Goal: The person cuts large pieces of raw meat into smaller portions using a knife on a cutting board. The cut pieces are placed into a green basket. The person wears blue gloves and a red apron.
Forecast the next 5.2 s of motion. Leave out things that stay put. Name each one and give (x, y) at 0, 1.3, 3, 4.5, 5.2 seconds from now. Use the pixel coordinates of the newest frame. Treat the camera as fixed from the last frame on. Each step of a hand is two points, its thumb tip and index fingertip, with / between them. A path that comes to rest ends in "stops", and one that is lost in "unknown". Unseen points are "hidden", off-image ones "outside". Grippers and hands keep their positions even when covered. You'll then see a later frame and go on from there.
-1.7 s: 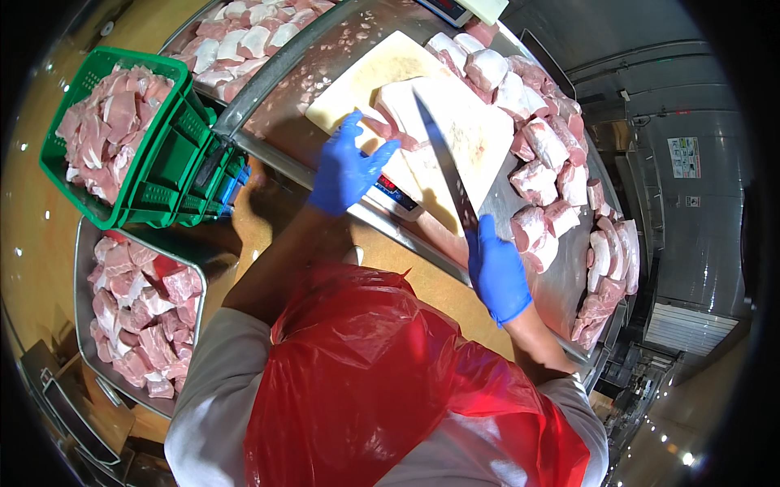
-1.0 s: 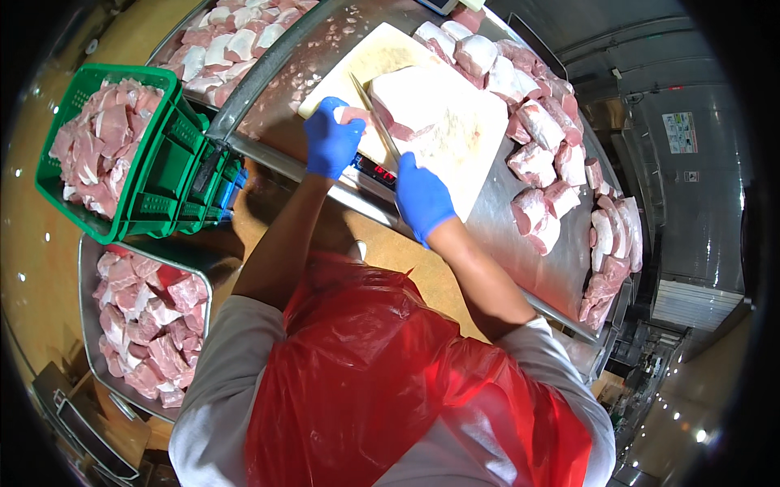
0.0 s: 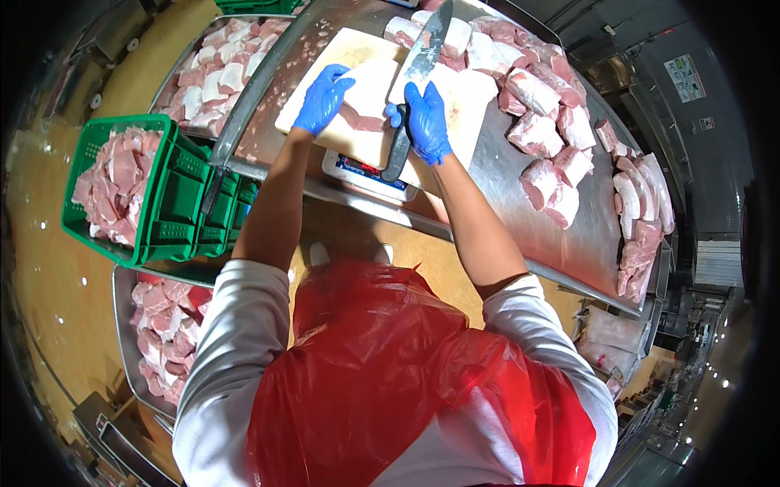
large black-handled knife: (414, 83) (442, 79) (348, 98) (417, 85) (431, 152)
left hand: (352, 81)/(349, 76) (348, 87)/(348, 83) (348, 136)/(343, 136) (367, 160)/(371, 136) (303, 150)/(307, 138)
right hand: (411, 84)/(405, 86) (430, 86)/(427, 89) (372, 133)/(372, 122) (420, 112)/(422, 117) (463, 184)/(468, 176)

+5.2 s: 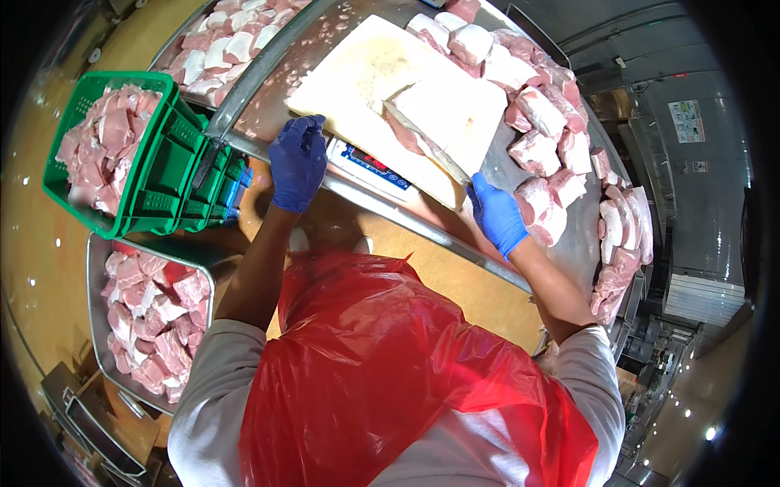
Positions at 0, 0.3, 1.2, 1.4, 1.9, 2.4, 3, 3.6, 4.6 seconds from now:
large black-handled knife: (441, 156) (423, 133) (461, 132) (401, 104) (470, 178) (501, 134) (471, 89) (503, 112) (480, 326)
large pork chunk with white fat cap: (420, 119) (420, 119) (423, 117) (424, 112) (422, 112) (422, 112) (413, 109) (239, 27) hidden
thin meat trimming: hidden hidden hidden (404, 142) (327, 137) hidden hidden hidden hidden
left hand: (315, 133)/(321, 121) (370, 146)/(379, 138) (404, 144)/(415, 129) (398, 150)/(403, 140) (322, 144)/(317, 134) (144, 108)/(138, 90) (409, 89)/(405, 81) (224, 32)/(234, 30) (522, 196)/(527, 162)
right hand: (469, 192)/(474, 185) (453, 174)/(458, 167) (477, 178)/(484, 175) (429, 147)/(436, 141) (503, 207)/(506, 200) (492, 162)/(487, 163) (468, 96)/(463, 88) (495, 130)/(481, 116) (470, 328)/(465, 324)

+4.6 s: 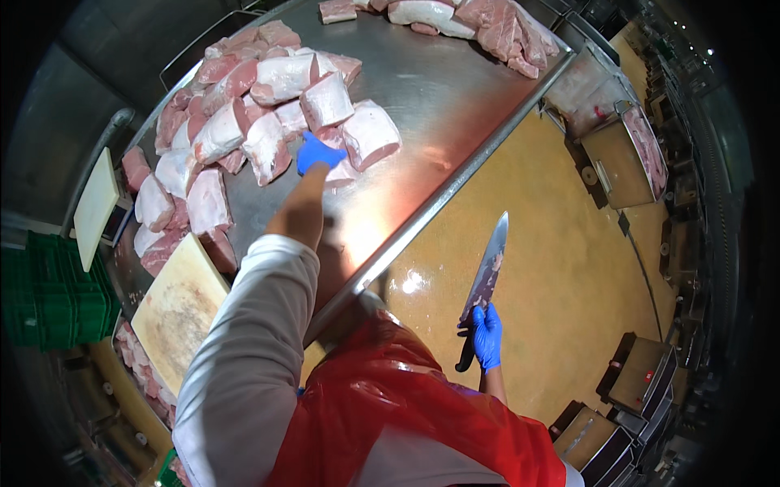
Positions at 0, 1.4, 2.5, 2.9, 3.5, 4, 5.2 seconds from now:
large black-handled knife: (483, 287) (196, 378) (189, 387) (222, 390) (202, 326) (143, 342) (199, 408)
pink pork chunk with thin fat layer: (335, 161) (190, 385) (191, 381) (193, 383) (193, 383) (186, 391) (181, 382)
left hand: (343, 154)/(303, 135) (214, 413)/(204, 415) (210, 396)/(212, 402) (222, 407)/(226, 412) outside (211, 414)/(200, 412) (234, 412)/(222, 412)
right hand: (476, 306)/(471, 304) (239, 384)/(238, 371) (226, 388)/(222, 374) (247, 377)/(236, 370) (228, 346)/(231, 342) (149, 353)/(154, 350) (238, 400)/(225, 392)

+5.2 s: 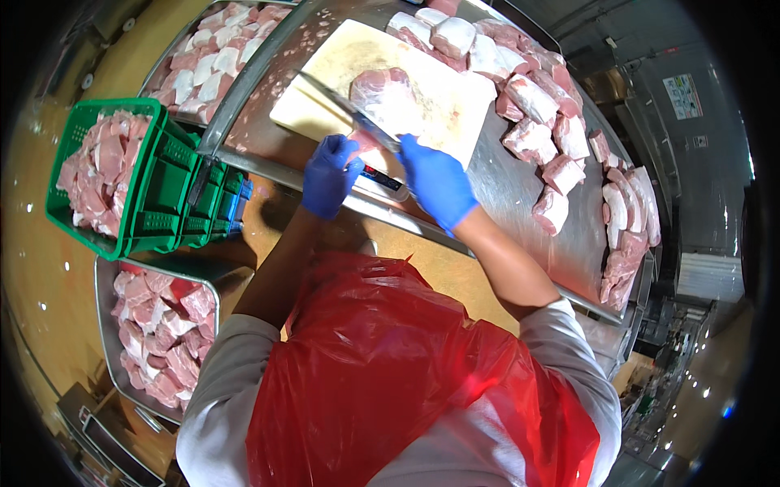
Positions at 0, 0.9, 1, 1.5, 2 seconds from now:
large black-handled knife: (364, 123) (401, 108) (404, 105) (416, 106) (381, 131)
pink pork chunk with thin fat layer: (385, 101) (367, 107) (368, 107) (383, 123) (399, 115)
left hand: (358, 162)/(356, 149) (373, 74)/(372, 57) (376, 75)/(373, 71) (351, 142)/(349, 121) (353, 132)/(348, 132)
right hand: (411, 168)/(411, 153) (400, 130)/(391, 130) (399, 121)/(391, 121) (423, 140)/(428, 140) (404, 182)/(407, 172)

